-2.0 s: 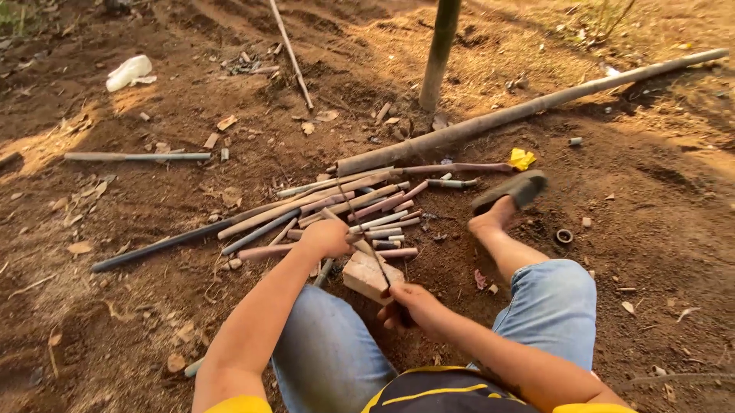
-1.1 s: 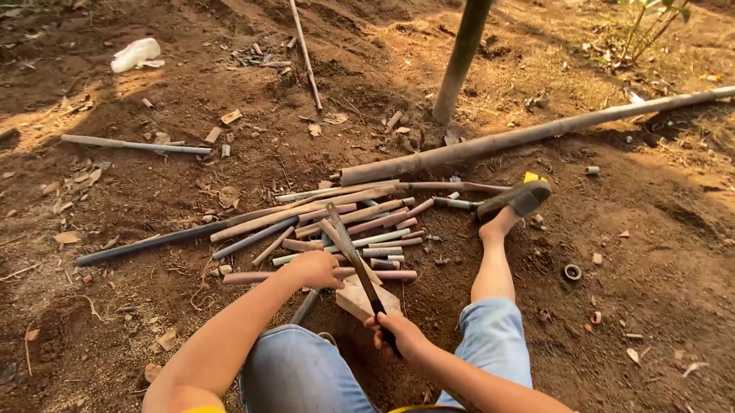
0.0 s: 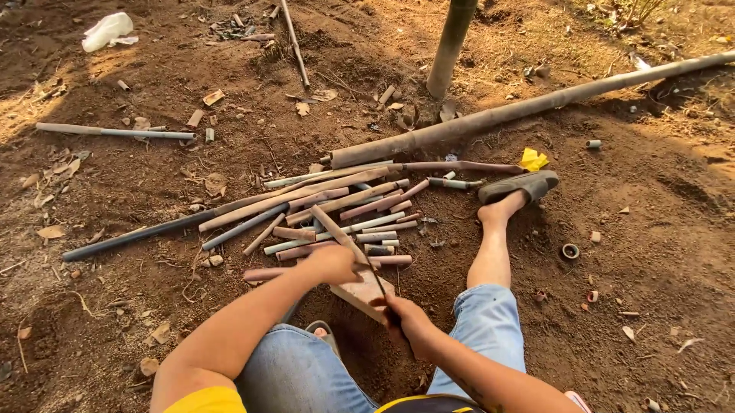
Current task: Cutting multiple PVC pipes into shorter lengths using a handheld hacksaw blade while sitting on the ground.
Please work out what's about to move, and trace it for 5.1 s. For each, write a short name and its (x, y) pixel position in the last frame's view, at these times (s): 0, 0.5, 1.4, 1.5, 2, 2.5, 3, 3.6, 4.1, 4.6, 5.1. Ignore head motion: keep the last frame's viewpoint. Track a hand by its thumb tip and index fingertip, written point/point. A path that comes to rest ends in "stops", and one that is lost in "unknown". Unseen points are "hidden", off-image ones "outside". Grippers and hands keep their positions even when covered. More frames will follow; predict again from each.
hacksaw blade with dark handle: (378, 282) (375, 281) (376, 268) (380, 268) (374, 279) (376, 266) (389, 269) (404, 271) (369, 279) (371, 296) (366, 293)
pinkish-brown PVC pipe: (294, 272) (302, 284) (299, 281) (296, 281) (299, 272) (288, 286) (311, 271) (344, 253) (344, 257) (339, 250) (345, 266)
left hand: (359, 281)/(347, 273) (359, 276)/(349, 275) (365, 288)/(349, 282) (361, 284)/(347, 280) (351, 283)/(337, 277) (365, 282)/(346, 283) (334, 232)/(333, 240) (351, 261)/(345, 261) (355, 263)/(334, 272) (349, 267)/(337, 266) (353, 278)/(343, 277)
right hand: (391, 293)/(372, 305) (389, 301)/(371, 313) (395, 287)/(375, 301) (396, 292)/(377, 305) (391, 298)/(373, 313) (392, 286)/(373, 299) (410, 356)/(399, 352) (421, 333)/(414, 310) (405, 330)/(387, 316) (397, 336)/(385, 323) (393, 327)/(376, 319)

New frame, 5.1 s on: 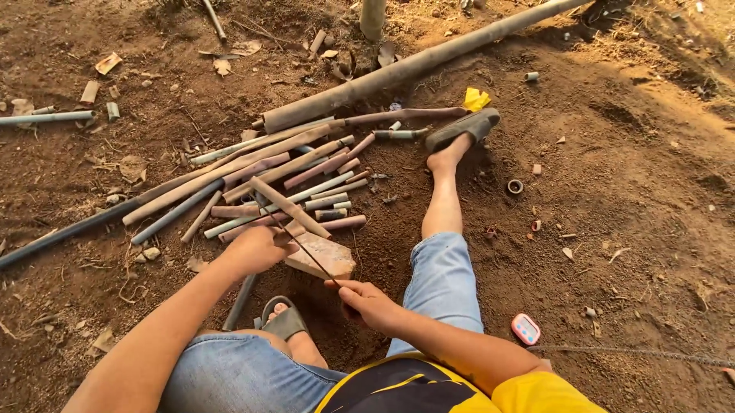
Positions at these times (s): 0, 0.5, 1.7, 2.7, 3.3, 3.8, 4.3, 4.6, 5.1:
hacksaw blade with dark handle: (312, 259) (313, 260) (310, 257) (314, 254) (314, 254) (312, 252) (318, 256) (314, 243) (311, 236)
pinkish-brown PVC pipe: (286, 235) (285, 237) (281, 233) (282, 226) (293, 241) (282, 224) (277, 231) (289, 230) (286, 220)
left hand: (295, 246)/(286, 248) (294, 251)/(278, 262) (288, 248)/(279, 249) (277, 244)/(284, 244) (304, 257)/(290, 263) (287, 241)/(280, 233) (287, 243)/(278, 232) (296, 242)/(286, 240) (291, 228)/(285, 230)
right hand: (344, 288)/(327, 283) (343, 293)/(325, 288) (339, 288)/(323, 284) (339, 281)/(326, 284) (337, 280)/(333, 293) (339, 281)/(336, 293) (354, 290)/(346, 284) (358, 286)/(346, 275) (359, 282)/(349, 266)

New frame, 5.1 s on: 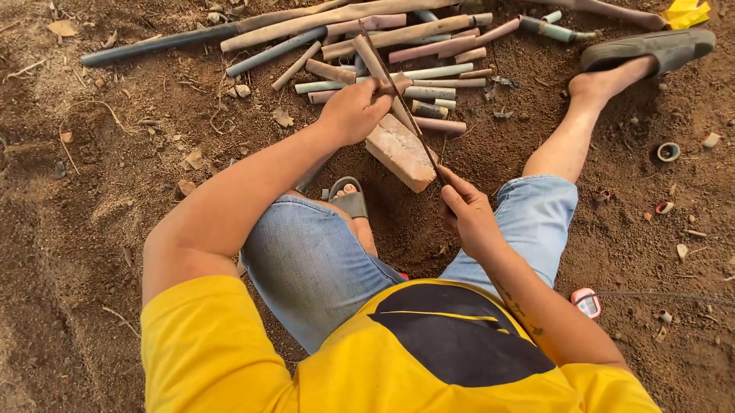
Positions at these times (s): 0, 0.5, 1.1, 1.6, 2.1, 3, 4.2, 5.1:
hacksaw blade with dark handle: (410, 117) (418, 136) (410, 122) (411, 113) (407, 119) (411, 113) (413, 148) (412, 157)
pinkish-brown PVC pipe: (387, 88) (383, 85) (393, 103) (394, 85) (389, 89) (397, 109) (397, 122) (391, 104)
left hand: (391, 100)/(380, 101) (386, 95)/(376, 108) (396, 107)/(386, 118) (397, 94)/(377, 103) (392, 94)/(374, 105) (397, 122)/(382, 121) (401, 134)/(382, 128) (386, 120)/(374, 122)
right hand: (447, 186)/(441, 165) (444, 181)/(438, 161) (439, 172)/(429, 156) (442, 171)/(432, 152) (438, 173)/(429, 155) (443, 172)/(431, 154) (420, 196)/(405, 191) (418, 203)/(405, 199)

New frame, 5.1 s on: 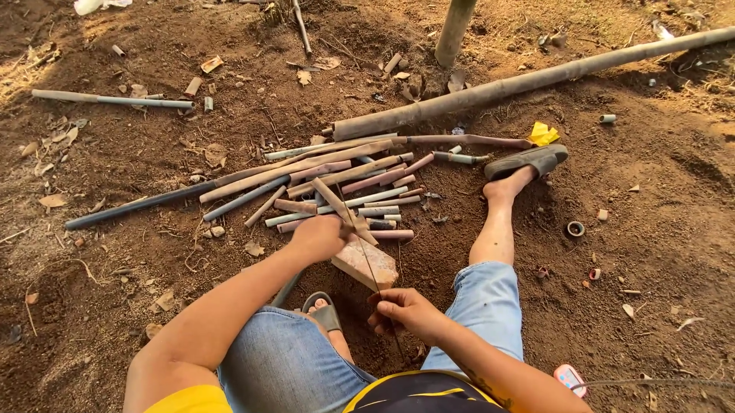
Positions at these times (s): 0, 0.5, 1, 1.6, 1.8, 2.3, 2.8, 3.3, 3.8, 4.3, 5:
pinkish-brown PVC pipe: (348, 227) (346, 239) (343, 237) (336, 235) (339, 242) (338, 236) (331, 226) (333, 224) (335, 225) (337, 228) (342, 237)
left hand: (345, 240)/(337, 243) (348, 249)/(331, 248) (349, 248)/(333, 247) (332, 247)/(329, 240) (343, 255)/(323, 255) (336, 246)/(325, 245) (334, 234)/(331, 230) (329, 234)/(330, 236) (342, 234)/(330, 226) (347, 241)/(329, 235) (350, 249)/(332, 249)
right hand: (381, 305)/(370, 304) (381, 307)/(370, 304) (381, 308)/(369, 304) (379, 307)/(365, 308) (379, 313)/(366, 313) (381, 305)/(367, 305) (381, 303)/(367, 303) (385, 299)/(370, 298) stops

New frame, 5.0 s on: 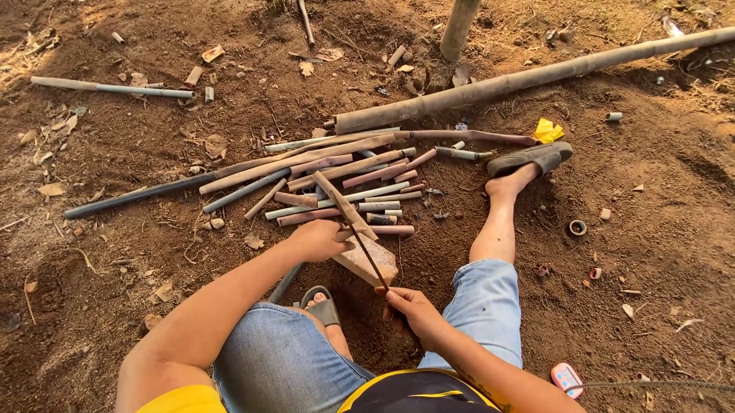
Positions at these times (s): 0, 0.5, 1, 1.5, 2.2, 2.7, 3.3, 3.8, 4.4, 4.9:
left hand: (352, 246)/(333, 245) (354, 247)/(340, 243) (355, 245)/(341, 241) (357, 240)/(347, 237) (363, 244)/(343, 245) (357, 240)/(341, 242) (342, 239)/(325, 244) (350, 246)/(341, 244) (348, 233)/(336, 232) (353, 250)/(333, 249)
right hand: (390, 294)/(375, 293) (391, 294)/(376, 292) (394, 290)/(379, 285) (394, 290)/(379, 285) (396, 291)/(382, 289) (394, 289)/(380, 285) (386, 299)/(374, 291) (388, 295)/(375, 292) (394, 290)/(388, 304) (391, 291)/(377, 285)

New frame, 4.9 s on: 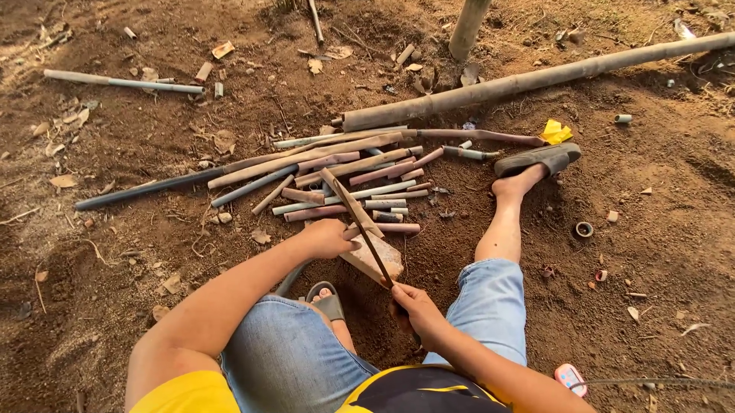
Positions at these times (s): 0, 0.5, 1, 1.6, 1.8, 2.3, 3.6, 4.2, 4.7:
hacksaw blade with dark handle: (371, 247) (372, 249) (368, 248) (358, 262) (360, 272) (357, 264) (373, 269) (372, 247) (361, 251)
pinkish-brown PVC pipe: (351, 233) (350, 227) (345, 219) (338, 247) (320, 229) (337, 247) (339, 252) (343, 237) (345, 235)
left hand: (357, 247)/(337, 246) (351, 237)/(338, 241) (350, 232)/(334, 229) (347, 261)/(333, 260) (337, 236)/(321, 241) (353, 261)/(335, 255) (347, 264)/(327, 259) (347, 236)/(336, 256) (344, 240)/(343, 257)
right hand: (395, 288)/(381, 282) (397, 291)/(383, 285) (395, 296)/(385, 288) (384, 308)/(372, 298) (380, 314)/(366, 303) (383, 307)/(372, 296) (391, 311)/(382, 289) (402, 316)/(398, 292) (400, 315)/(396, 289)

